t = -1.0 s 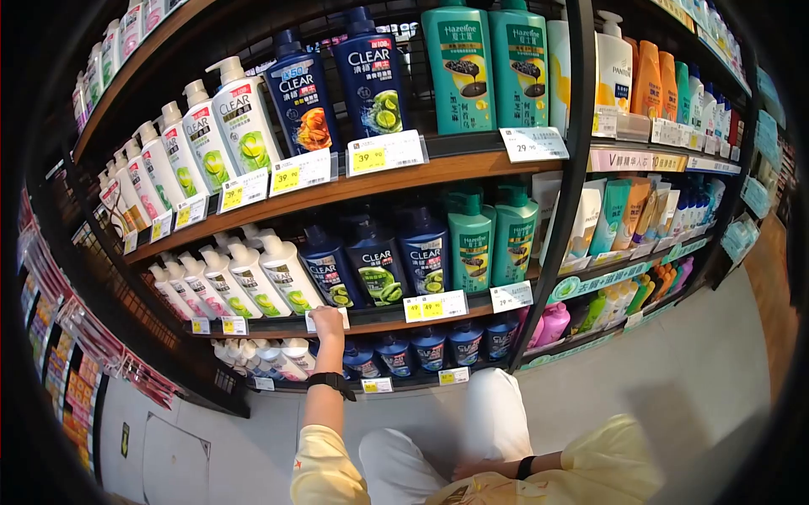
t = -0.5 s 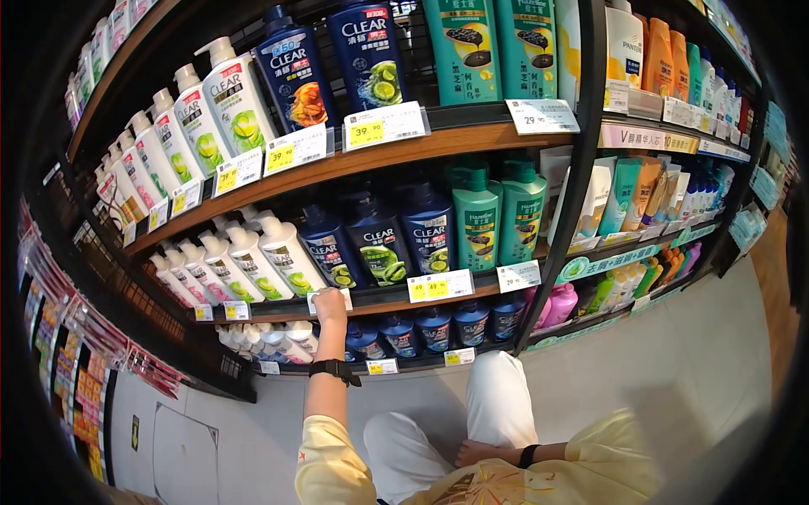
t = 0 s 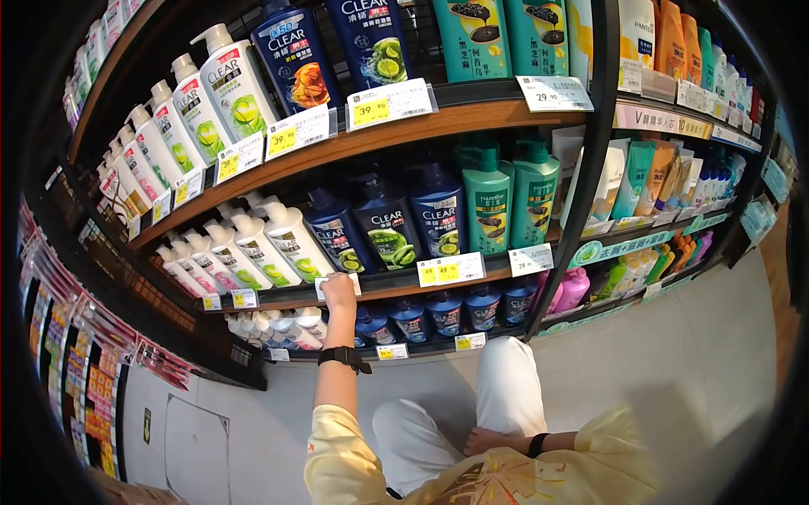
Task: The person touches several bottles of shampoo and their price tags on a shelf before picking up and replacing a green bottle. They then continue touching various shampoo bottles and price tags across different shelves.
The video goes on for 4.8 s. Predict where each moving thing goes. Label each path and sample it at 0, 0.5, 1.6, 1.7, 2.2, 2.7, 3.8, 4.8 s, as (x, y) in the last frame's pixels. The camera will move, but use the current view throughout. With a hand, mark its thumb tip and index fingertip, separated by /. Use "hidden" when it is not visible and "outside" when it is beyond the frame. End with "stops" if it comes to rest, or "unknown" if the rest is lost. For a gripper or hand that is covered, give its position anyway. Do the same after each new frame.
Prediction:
left hand: (348, 284)/(336, 280) (344, 284)/(335, 280) (343, 295)/(336, 276) (343, 296)/(336, 276) (345, 296)/(339, 279) (343, 289)/(335, 275) (350, 285)/(333, 271) (331, 276)/(335, 275)

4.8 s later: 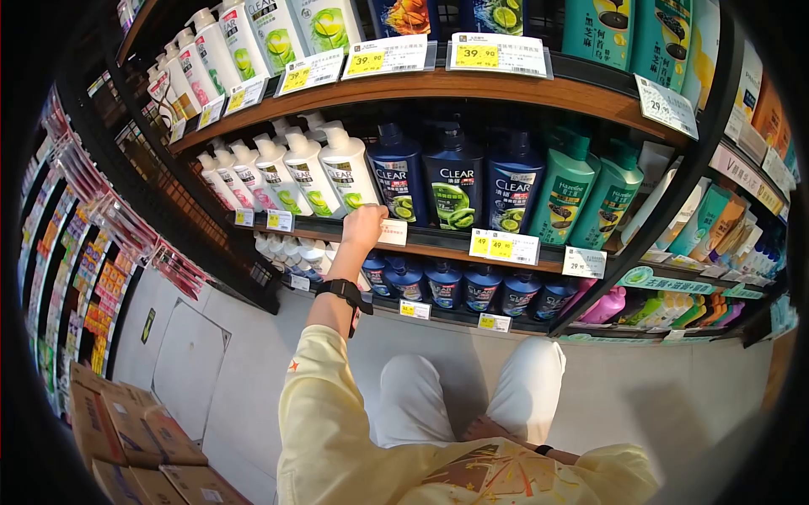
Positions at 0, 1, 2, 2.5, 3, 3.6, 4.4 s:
left hand: (378, 219)/(383, 218) (424, 398)/(419, 367) (440, 398)/(429, 370) (441, 398)/(432, 371) unknown
right hand: (472, 442)/(472, 438) (514, 382)/(517, 363) (543, 333)/(542, 329) (538, 340)/(544, 337) (548, 336)/(554, 336) (529, 365)/(536, 345) (521, 395)/(520, 376)

